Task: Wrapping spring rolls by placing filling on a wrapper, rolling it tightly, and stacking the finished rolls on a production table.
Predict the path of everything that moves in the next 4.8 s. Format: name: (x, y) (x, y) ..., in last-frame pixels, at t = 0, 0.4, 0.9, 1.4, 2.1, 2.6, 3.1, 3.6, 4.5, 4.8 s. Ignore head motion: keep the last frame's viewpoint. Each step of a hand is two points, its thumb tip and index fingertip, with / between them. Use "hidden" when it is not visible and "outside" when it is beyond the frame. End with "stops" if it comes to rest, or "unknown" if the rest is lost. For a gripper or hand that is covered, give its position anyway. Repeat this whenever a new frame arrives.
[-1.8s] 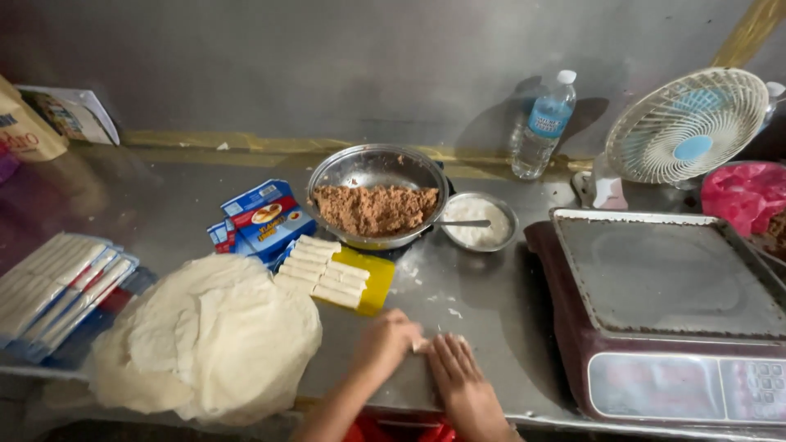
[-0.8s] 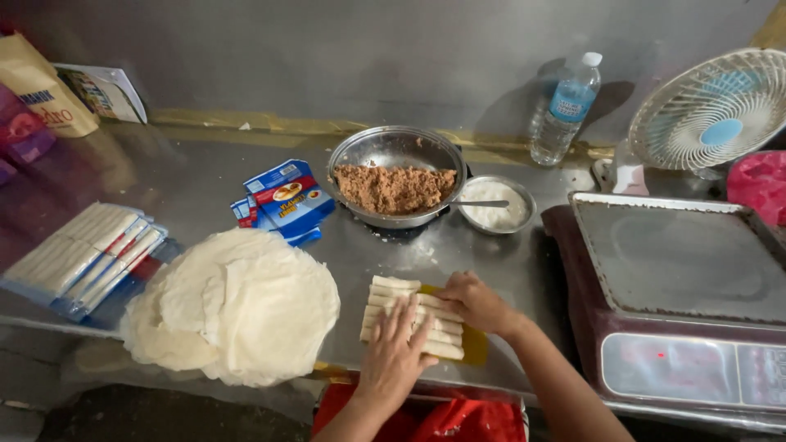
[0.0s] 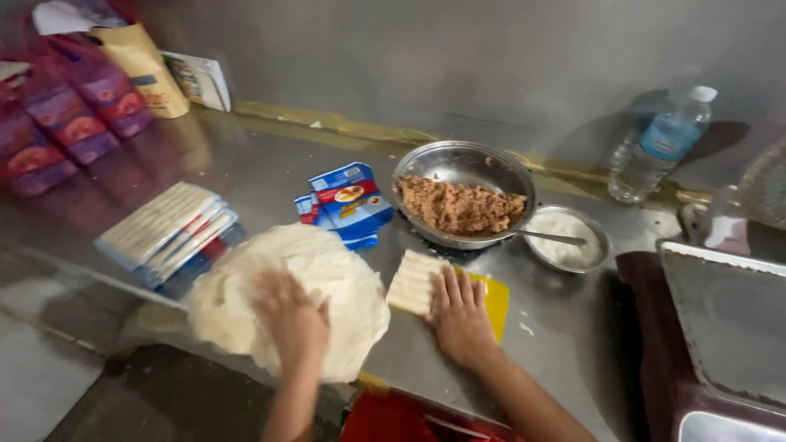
yellow plastic sheet: (473, 302) (445, 283) stops
batch of spring rolls: (430, 287) (415, 271) stops
spring roll wrapper: (307, 302) (340, 307) (523, 379) (513, 359) (512, 360) (514, 368) stops
metal fork: (550, 237) (550, 237) (550, 237) (550, 237) (550, 237) (502, 212) (471, 191) (511, 214) (551, 406) (530, 402)
left hand: (327, 297)/(283, 268) (334, 307)/(344, 308) (490, 377)/(471, 367) (489, 382)/(478, 334) (485, 419)/(491, 391) (474, 413)/(490, 398) (475, 411)/(494, 396) (482, 409)/(492, 395) (500, 416)/(500, 346) (508, 421)/(484, 339)
right hand: (424, 314)/(436, 274) (404, 319)/(427, 258) (575, 349)/(581, 358) (562, 275)/(555, 260) (488, 351)/(487, 318) (536, 217)/(509, 218) (483, 206)/(472, 194) (524, 225)/(509, 229) (620, 425)/(590, 423) (595, 423)/(566, 413)

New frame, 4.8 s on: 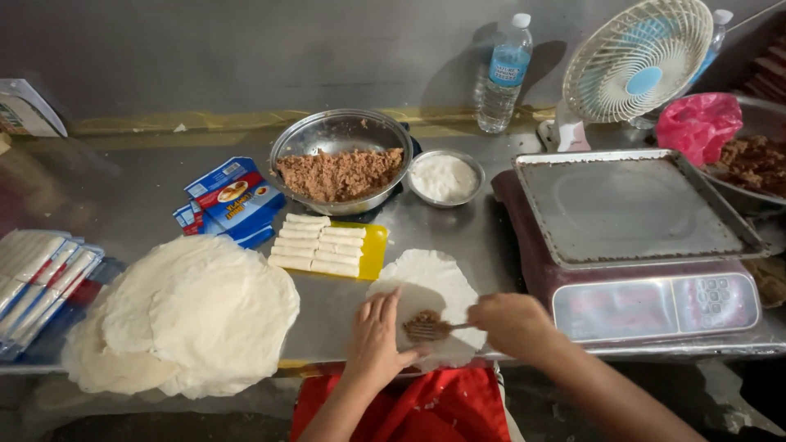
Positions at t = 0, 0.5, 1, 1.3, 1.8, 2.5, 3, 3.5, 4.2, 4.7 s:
spring roll wrapper: (426, 307) (426, 307) (426, 308) (422, 311) (419, 283) (424, 288) (407, 292) (422, 286) stops
metal fork: (442, 328) (446, 301) (414, 223) (408, 210) (399, 189) stops
left hand: (432, 351)/(395, 288) (428, 356)/(389, 290) (425, 377)/(418, 340) (437, 371)/(429, 361) (399, 299)/(412, 263) (423, 316)/(434, 295) (390, 324)/(387, 329) (420, 324)/(415, 326) (411, 303)/(409, 305) (406, 287)/(411, 292)
right hand: (497, 326)/(476, 327) (494, 327)/(477, 318) (455, 246)/(446, 242) (380, 202)/(370, 190) (438, 289)/(429, 289) (462, 333)/(462, 322) (435, 340)/(424, 311) (428, 322)/(428, 323) (435, 302)/(431, 303) (444, 290)/(442, 287)

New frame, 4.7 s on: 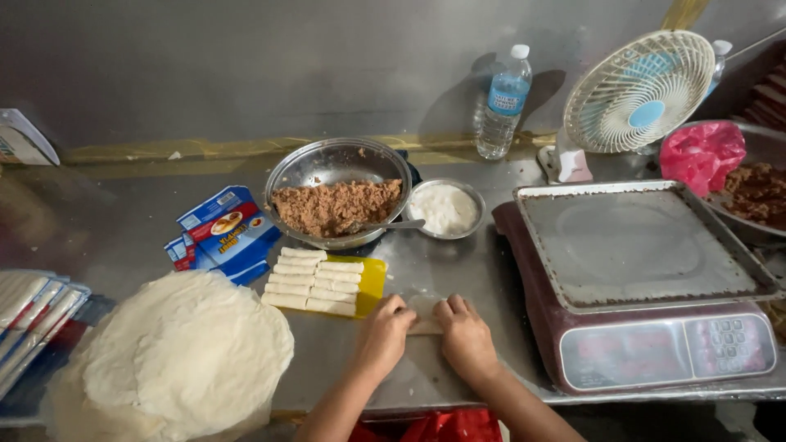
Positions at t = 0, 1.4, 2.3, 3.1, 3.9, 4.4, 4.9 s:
yellow plastic sheet: (344, 285) (344, 285) (361, 297) (395, 364) (389, 345) (395, 352) (395, 352)
single spring roll: (340, 266) (340, 266) (357, 279) hidden (398, 322) (398, 322) hidden
batch of spring rolls: (313, 282) (313, 282) (325, 295) (361, 347) stops
spring roll wrapper: (424, 319) (433, 350) (422, 316) (389, 314) stops
blue printed plastic pouch: (227, 227) (227, 227) (227, 227) (227, 227) (226, 223) (196, 245) (333, 387)
left hand: (405, 325)/(410, 330) (414, 346)/(427, 344) (389, 327)/(349, 288) (430, 396)/(400, 324) (243, 257)/(243, 237) (232, 244)/(223, 251) (313, 344)/(321, 343)
right hand: (444, 327)/(442, 323) (449, 343)/(445, 340) (445, 331)/(427, 308) (398, 319)/(391, 310) (430, 355)/(428, 326) (431, 352)/(428, 332) (364, 369)/(372, 358)

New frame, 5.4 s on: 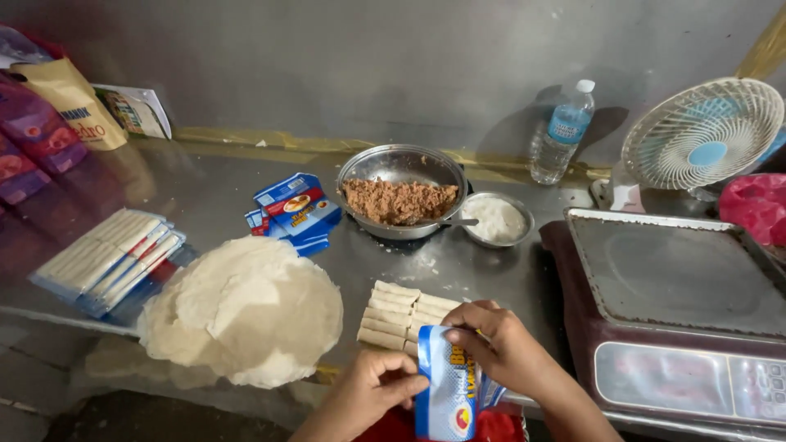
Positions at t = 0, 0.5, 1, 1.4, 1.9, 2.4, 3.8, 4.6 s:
yellow plastic sheet: (447, 323) (447, 323) (447, 323) (447, 323) (447, 318) (445, 384) (436, 345) (449, 333)
batch of spring rolls: (405, 319) (405, 319) (405, 319) (405, 319) (407, 313) (450, 373) (426, 326) (415, 321)
blue printed plastic pouch: (452, 381) (404, 307) (395, 278) (328, 256) (323, 216) (386, 288) (383, 297) (388, 307)
left hand: (430, 380)/(424, 379) (423, 337)/(413, 344) (394, 329)/(409, 309) (256, 258)/(267, 251) (331, 212)/(322, 192) (409, 334)/(427, 318) (420, 330)/(416, 323) (443, 322)/(442, 323)
right hand: (449, 330)/(443, 328) (444, 327)/(442, 334) (422, 316)/(425, 322) (456, 295)/(453, 288) (407, 374)/(411, 287) (465, 430)/(467, 344) (429, 368)/(456, 326) (440, 382)/(471, 305)

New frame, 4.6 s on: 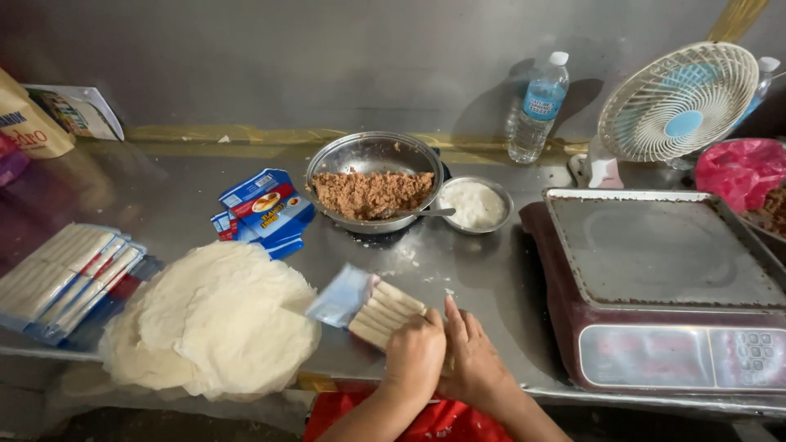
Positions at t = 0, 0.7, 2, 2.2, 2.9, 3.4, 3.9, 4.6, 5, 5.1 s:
yellow plastic sheet: (431, 337) (440, 325) (401, 297) (399, 305) (468, 241) (439, 297) (439, 297) (439, 297) (417, 301) (418, 303)
batch of spring rolls: (397, 322) (385, 305) (407, 318) (418, 322) (409, 320) (440, 324) (632, 250) (632, 250) (596, 237) (581, 240)
blue printed plastic pouch: (368, 309) (382, 304) (414, 329) (423, 328) (410, 322) (440, 324) (632, 251) (632, 251) (596, 241) (581, 245)
left hand: (426, 320)/(424, 322) (430, 308)/(427, 314) (427, 326)/(407, 327) (431, 329)/(420, 309) (388, 319)/(386, 305) (416, 313)/(409, 297) (348, 330)/(346, 319) (348, 330)/(339, 323) (388, 342)/(398, 321) (397, 333)/(402, 321)
right hand: (427, 382)/(453, 301) (443, 342)/(455, 303) (415, 304)/(415, 278) (428, 287)/(427, 288) (540, 259)/(539, 260) (463, 272)/(444, 288) (695, 262)/(706, 248) (733, 238)/(748, 218) (628, 246)/(638, 245) (616, 248)/(635, 231)

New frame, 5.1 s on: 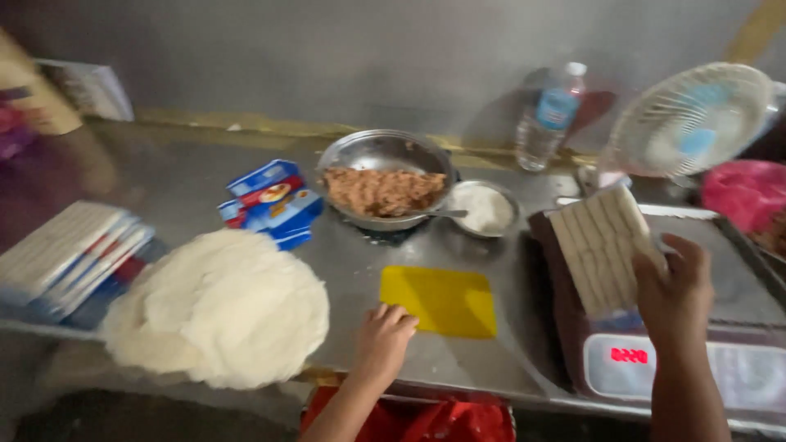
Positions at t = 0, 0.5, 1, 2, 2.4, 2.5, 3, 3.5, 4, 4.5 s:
yellow plastic sheet: (438, 302) (378, 286) (341, 266) (377, 261) stops
batch of spring rolls: (608, 252) (509, 307) (515, 293) (526, 288) stops
blue printed plastic pouch: (608, 257) (509, 310) (517, 297) (525, 292) stops
thin round pastry wrappers: hidden (248, 302) (271, 319) (369, 383) (440, 327) (452, 335) (442, 336) (448, 357) (421, 336) (463, 332)
left hand: (410, 330)/(416, 319) (335, 301)/(344, 289) (313, 341)/(309, 333) (341, 340)/(346, 356) (396, 321)/(407, 307) (402, 334)/(412, 329) (421, 345)/(410, 348) (410, 356)/(392, 327) (365, 306)/(369, 301) (370, 308)/(386, 308)
right hand: (642, 262)/(662, 247) (481, 332)/(504, 295) (491, 315)/(500, 284) (358, 281)/(347, 267) (513, 269)/(508, 260) (505, 318)/(491, 306) (420, 351)/(416, 342) (437, 349)/(436, 339) (451, 308)/(441, 317) (468, 304)/(457, 302)

